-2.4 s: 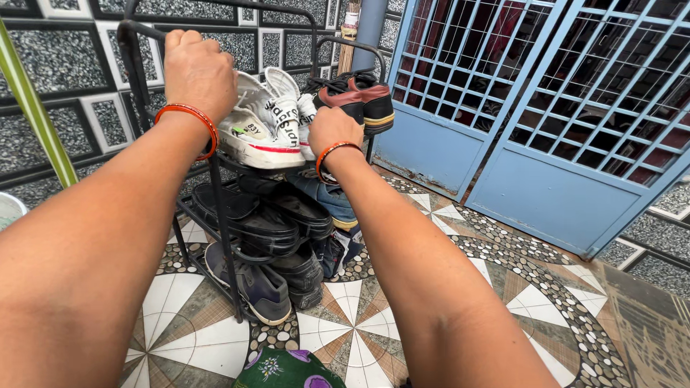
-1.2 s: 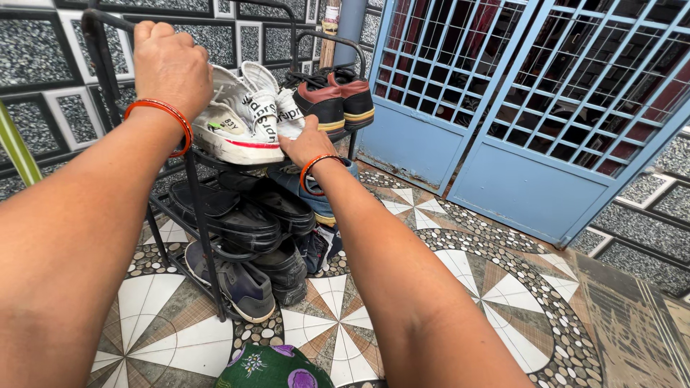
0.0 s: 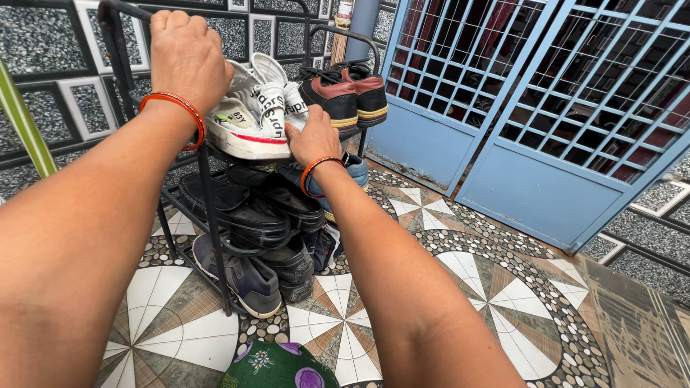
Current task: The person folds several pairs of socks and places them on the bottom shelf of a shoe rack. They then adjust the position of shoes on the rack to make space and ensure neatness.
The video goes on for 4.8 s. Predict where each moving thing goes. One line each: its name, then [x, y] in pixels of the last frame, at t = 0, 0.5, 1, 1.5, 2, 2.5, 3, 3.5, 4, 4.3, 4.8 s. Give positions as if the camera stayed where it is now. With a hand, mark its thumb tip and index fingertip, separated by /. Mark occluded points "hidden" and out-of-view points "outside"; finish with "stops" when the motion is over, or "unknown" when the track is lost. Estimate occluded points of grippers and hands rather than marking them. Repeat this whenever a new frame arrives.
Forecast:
right hand: [286, 127]/[310, 110] [246, 103]/[285, 79] [217, 148]/[257, 86] [225, 150]/[257, 122] [219, 151]/[254, 127] [264, 114]/[286, 98] [284, 130]/[310, 86] [298, 113]/[310, 103] [299, 114]/[306, 102] [319, 119]/[315, 108] [295, 122]/[301, 107]

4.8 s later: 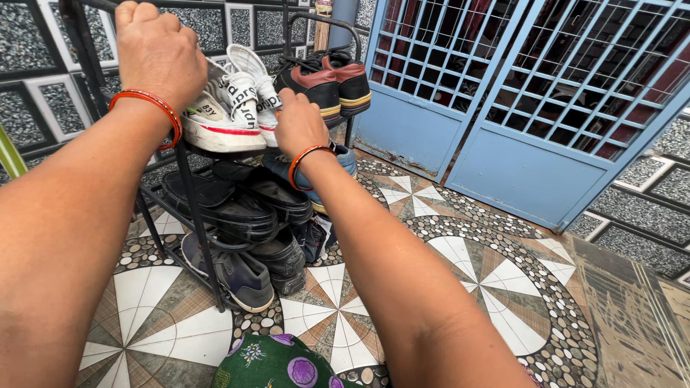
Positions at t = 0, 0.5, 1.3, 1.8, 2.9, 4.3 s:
white sneaker with red stripe and black lettering: [263, 96] [265, 97] [267, 98] [267, 97] [266, 100] [272, 108]
right hand: [277, 116]/[283, 101] [281, 116]/[285, 108] [291, 113]/[293, 111] [288, 114]/[291, 111] [263, 137]/[286, 111] [317, 117]/[309, 92]

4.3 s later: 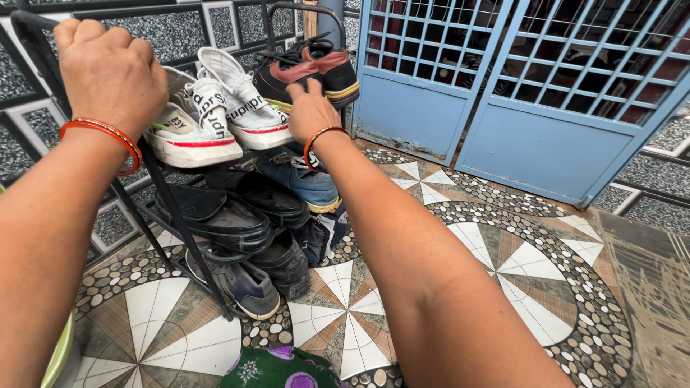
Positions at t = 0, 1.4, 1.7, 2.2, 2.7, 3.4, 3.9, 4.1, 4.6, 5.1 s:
white sneaker with red stripe and black lettering: [248, 108] [248, 108] [248, 108] [248, 108] [248, 108] [226, 77] [227, 79] [227, 80] [217, 80] [222, 77]
black and maroon shoe with tan sole: [288, 82] [273, 86] [281, 92] [281, 82] [282, 84] [279, 83] [280, 77] [280, 76] [277, 83] [282, 84]
left hand: [135, 70]/[137, 70] [138, 71]/[138, 73] [138, 73]/[141, 70] [140, 59]/[139, 61] [222, 48]/[215, 49] [292, 122]/[276, 104] [285, 159]/[281, 104] [283, 149]/[281, 98] [273, 148]/[267, 105] [255, 143]/[257, 105]
right hand: [302, 114]/[290, 88] [279, 98]/[294, 68] [280, 85]/[305, 74] [281, 107]/[303, 61] [285, 117]/[306, 80] [283, 119]/[303, 83] [289, 110]/[302, 75] [283, 111]/[302, 73] [284, 117]/[302, 76] [301, 145]/[320, 81]

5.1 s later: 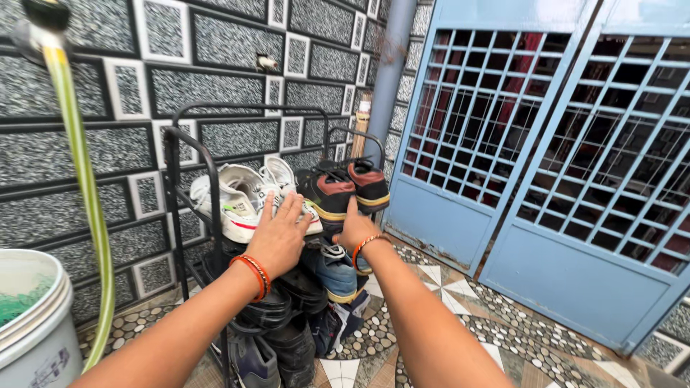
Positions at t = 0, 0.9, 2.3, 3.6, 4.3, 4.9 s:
white sneaker with red stripe and black lettering: [287, 188] [295, 201] [295, 201] [296, 196] [294, 199] [294, 205]
left hand: [300, 238]/[307, 210] [275, 259]/[290, 214] [306, 260]/[308, 246] [302, 230]/[303, 230] [294, 261]/[292, 243] [287, 268]/[285, 245]
right hand: [335, 241]/[359, 193] [325, 242]/[329, 224] [350, 200]/[353, 175] [310, 224]/[314, 207] [316, 213]/[317, 211] [307, 255]/[324, 223]

